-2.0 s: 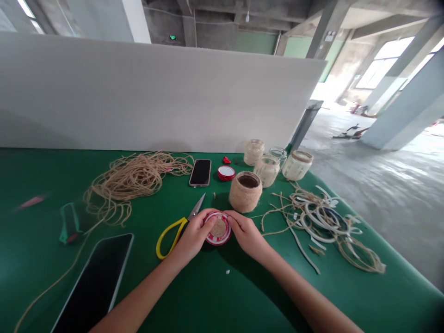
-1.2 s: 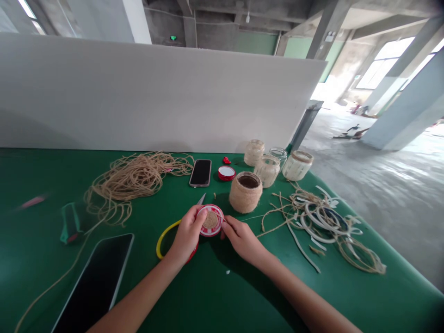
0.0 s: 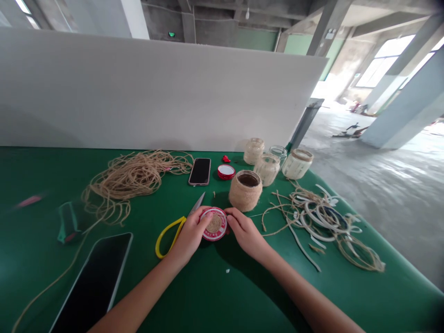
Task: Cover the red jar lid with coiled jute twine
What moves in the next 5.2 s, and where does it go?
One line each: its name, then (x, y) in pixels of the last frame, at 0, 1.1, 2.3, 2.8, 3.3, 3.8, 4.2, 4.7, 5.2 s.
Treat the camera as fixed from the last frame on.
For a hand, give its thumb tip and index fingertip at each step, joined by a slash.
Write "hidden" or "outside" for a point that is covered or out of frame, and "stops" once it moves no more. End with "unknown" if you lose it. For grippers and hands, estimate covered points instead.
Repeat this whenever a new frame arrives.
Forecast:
red jar lid with twine coil: (214, 224) (212, 219) (207, 218) (207, 220) (217, 222) (215, 229) (211, 221) (215, 226) (218, 227)
left hand: (213, 213)/(216, 211) (206, 210)/(211, 209) (204, 208)/(208, 206) (204, 210)/(208, 210) (216, 215)/(217, 209) (217, 216)/(218, 216) (208, 210)/(210, 209) (211, 215)/(212, 218) (215, 214)/(218, 214)
right hand: (229, 216)/(221, 216) (222, 220)/(223, 234) (227, 220)/(222, 225) (220, 225)/(218, 223) (225, 221)/(220, 214) (224, 224)/(216, 215) (226, 219)/(219, 221) (220, 227)/(221, 231) (225, 222)/(225, 227)

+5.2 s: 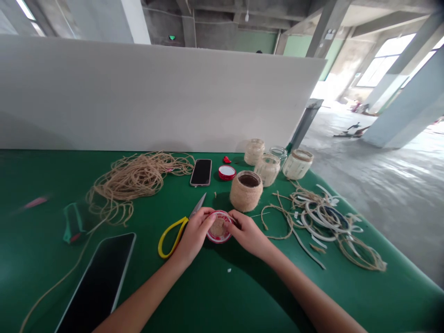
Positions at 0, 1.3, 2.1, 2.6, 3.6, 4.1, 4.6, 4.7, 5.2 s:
right hand: (226, 222)/(226, 226) (229, 216)/(225, 215) (225, 221)/(222, 216) (226, 221)/(220, 218) (228, 216)/(220, 221) (221, 225)/(219, 226) (226, 232)/(225, 233) (226, 231)/(228, 232) (224, 223)/(222, 221)

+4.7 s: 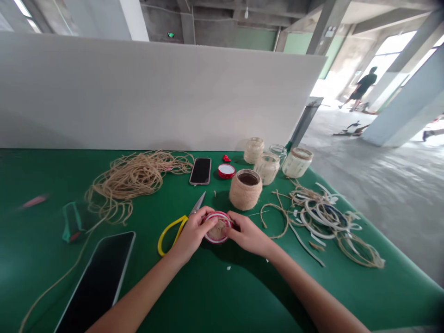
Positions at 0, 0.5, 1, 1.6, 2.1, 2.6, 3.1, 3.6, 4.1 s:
left hand: (219, 217)/(219, 218) (214, 213)/(215, 213) (219, 217)/(222, 216) (211, 211)/(214, 209) (211, 209)/(217, 209) (214, 216)/(219, 207) (214, 214)/(218, 208) (215, 212)/(217, 208) (214, 213)/(215, 216)
right hand: (225, 229)/(227, 231) (224, 221)/(221, 219) (221, 226)/(221, 224) (226, 219)/(220, 216) (225, 224)/(227, 230) (228, 218)/(226, 217) (227, 217)/(226, 213) (227, 218)/(226, 213) (226, 222)/(223, 215)

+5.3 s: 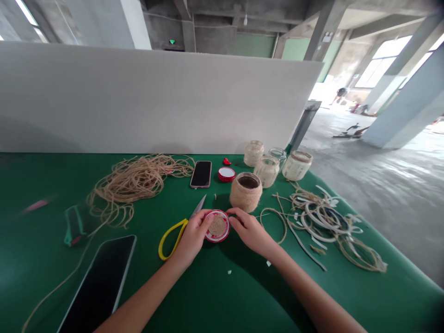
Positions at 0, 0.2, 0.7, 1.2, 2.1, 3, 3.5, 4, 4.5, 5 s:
working strand of jute twine: (281, 216) (281, 215) (278, 220) (278, 222) (278, 223) (277, 226) stops
left hand: (213, 215)/(218, 213) (212, 214)/(217, 213) (217, 217)/(219, 217) (218, 218)/(221, 217) (211, 213)/(212, 212) (219, 222)/(220, 218) (219, 220)/(219, 218) (221, 224)/(225, 224) (218, 220)/(219, 224) (220, 222)/(221, 223)
right hand: (230, 217)/(225, 215) (228, 220)/(223, 218) (227, 220)/(227, 228) (227, 221)/(226, 228) (231, 216)/(228, 228) (229, 218)/(222, 217) stops

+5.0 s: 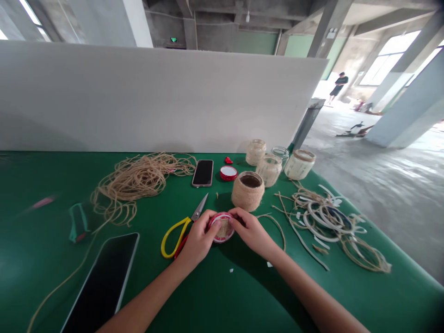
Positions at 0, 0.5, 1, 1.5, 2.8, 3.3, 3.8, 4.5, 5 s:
red jar lid with twine coil: (222, 228) (223, 234) (224, 234) (223, 229) (222, 227) (223, 223) (222, 223) (220, 220) (216, 217)
left hand: (222, 221)/(223, 221) (223, 222)/(223, 221) (222, 220)/(225, 221) (220, 218)/(221, 215) (220, 219)/(219, 217) (217, 216)/(214, 216) (218, 215)/(218, 214) (216, 212)/(218, 215) (214, 212)/(213, 213)
right hand: (230, 218)/(226, 218) (229, 223)/(224, 225) (228, 222)/(222, 224) (230, 218)/(223, 221) (236, 227)/(224, 221) (230, 220)/(225, 218) (229, 218)/(225, 223) (231, 214)/(228, 224) (234, 216)/(232, 211)

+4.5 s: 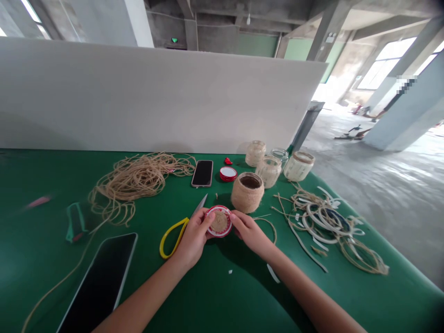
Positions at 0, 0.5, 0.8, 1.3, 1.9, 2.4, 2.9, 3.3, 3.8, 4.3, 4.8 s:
right hand: (230, 215)/(228, 225) (233, 216)/(231, 211) (232, 219)/(229, 216) (233, 218)/(228, 218) (232, 219)/(230, 217) (233, 217)/(233, 220) (233, 219)/(231, 221) (231, 220)/(232, 222) (229, 217)/(231, 213) (229, 215)/(227, 220) (229, 216)/(230, 223)

